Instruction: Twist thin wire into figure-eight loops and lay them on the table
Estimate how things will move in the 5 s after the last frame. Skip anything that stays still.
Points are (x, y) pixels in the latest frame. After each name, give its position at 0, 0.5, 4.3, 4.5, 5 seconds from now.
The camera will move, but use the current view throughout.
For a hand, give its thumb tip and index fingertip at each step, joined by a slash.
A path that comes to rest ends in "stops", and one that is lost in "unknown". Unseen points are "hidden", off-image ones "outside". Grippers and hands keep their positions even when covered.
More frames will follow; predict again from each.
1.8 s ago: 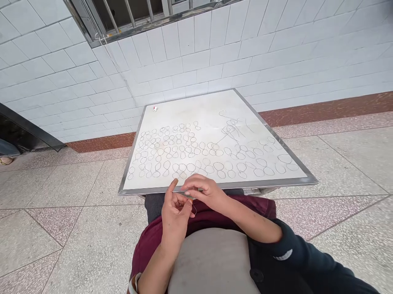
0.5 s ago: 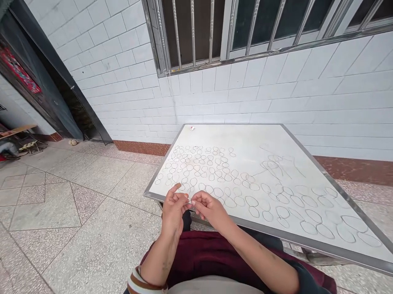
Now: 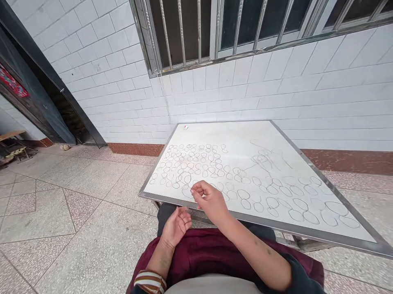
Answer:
thin wire piece: (190, 189) (208, 180) (231, 147) stops
thin wire piece: hidden hidden (215, 173) (197, 189) (194, 207)
left hand: (179, 205)/(187, 206) (185, 214)/(187, 210) (195, 222)/(198, 225) (186, 195)/(188, 186) (189, 190)/(181, 179)
right hand: (192, 191)/(192, 192) (211, 182)/(209, 184) (217, 171)/(217, 173) (202, 189)/(201, 190) (193, 202)/(193, 203)

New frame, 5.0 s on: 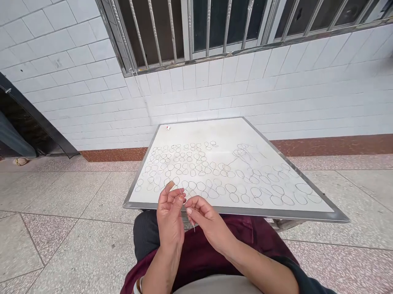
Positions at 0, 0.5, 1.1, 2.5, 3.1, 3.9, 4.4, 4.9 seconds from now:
thin wire piece: (189, 213) (188, 211) (183, 206) (192, 218) (190, 216) (190, 217) (188, 220) (192, 218)
left hand: (181, 196)/(171, 184) (178, 197)/(169, 186) (177, 198)/(170, 189) (190, 214)/(181, 197) (194, 214)/(185, 198) (185, 211)/(180, 199) (184, 215)/(177, 203) (189, 218)/(183, 204)
right hand: (187, 208)/(187, 209) (188, 210)/(187, 212) (192, 213)/(186, 209) (202, 208)/(188, 208) (198, 210)/(189, 215) (192, 211)/(191, 214) (193, 214)/(189, 209) (197, 210)/(192, 210)

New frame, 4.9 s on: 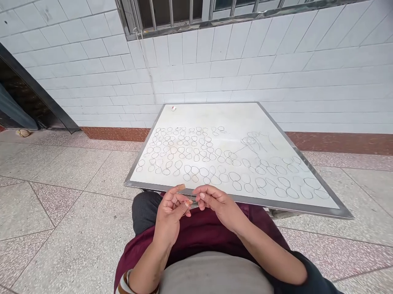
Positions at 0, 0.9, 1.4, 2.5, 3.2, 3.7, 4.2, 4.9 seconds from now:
left hand: (190, 201)/(185, 187) (196, 199)/(189, 186) (197, 201)/(191, 186) (185, 191)/(179, 179) (185, 194)/(178, 184) stops
right hand: (200, 194)/(193, 194) (202, 189)/(199, 193) (198, 190)/(199, 194) (197, 195)/(197, 198) (195, 197)/(195, 198) (192, 199)/(191, 193) stops

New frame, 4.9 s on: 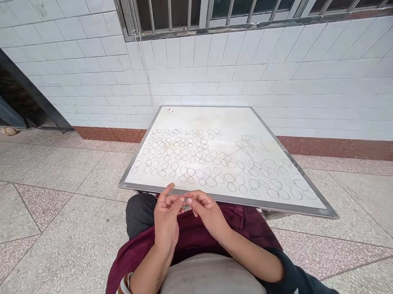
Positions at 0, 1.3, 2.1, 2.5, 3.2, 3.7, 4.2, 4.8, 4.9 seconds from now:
thin wire piece: (185, 204) (193, 209) (194, 219) (193, 217) (195, 222) (200, 225) (201, 221) stops
left hand: (182, 196)/(173, 185) (193, 201)/(184, 187) (196, 211)/(184, 187) (196, 211)/(184, 186) (198, 215)/(188, 191) (203, 217)/(193, 192) (203, 215)/(194, 191) (203, 213)/(191, 190) (202, 213)/(191, 191)
right hand: (187, 199)/(185, 199) (194, 194)/(191, 194) (196, 198)/(192, 203) (194, 197)/(191, 200) (199, 217)/(186, 203) (203, 216)/(191, 206) (204, 212)/(190, 204) (204, 207)/(190, 209) (203, 206)/(190, 208)

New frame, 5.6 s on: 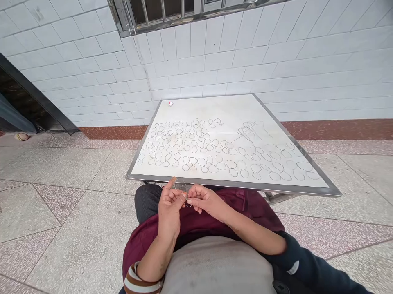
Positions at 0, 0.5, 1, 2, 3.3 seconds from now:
thin wire piece: (187, 198) (187, 196) (188, 197) (186, 194) (190, 186)
left hand: (185, 192)/(176, 179) (187, 194)/(176, 178) (187, 196)/(178, 180) (181, 195)/(173, 181) (187, 184)/(178, 174)
right hand: (186, 200)/(190, 200) (188, 194)/(191, 202) (187, 193)/(192, 202) (190, 193)/(189, 198) (194, 196)/(191, 185)

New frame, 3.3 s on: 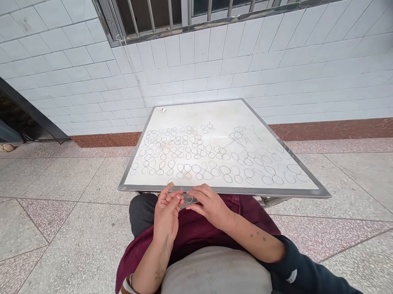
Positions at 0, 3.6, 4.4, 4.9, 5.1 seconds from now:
thin wire piece: (185, 197) (209, 137) stops
right hand: (188, 207)/(186, 195) (207, 195)/(201, 200) (234, 143)/(230, 143) (229, 136)/(229, 136) (237, 125)/(235, 126)

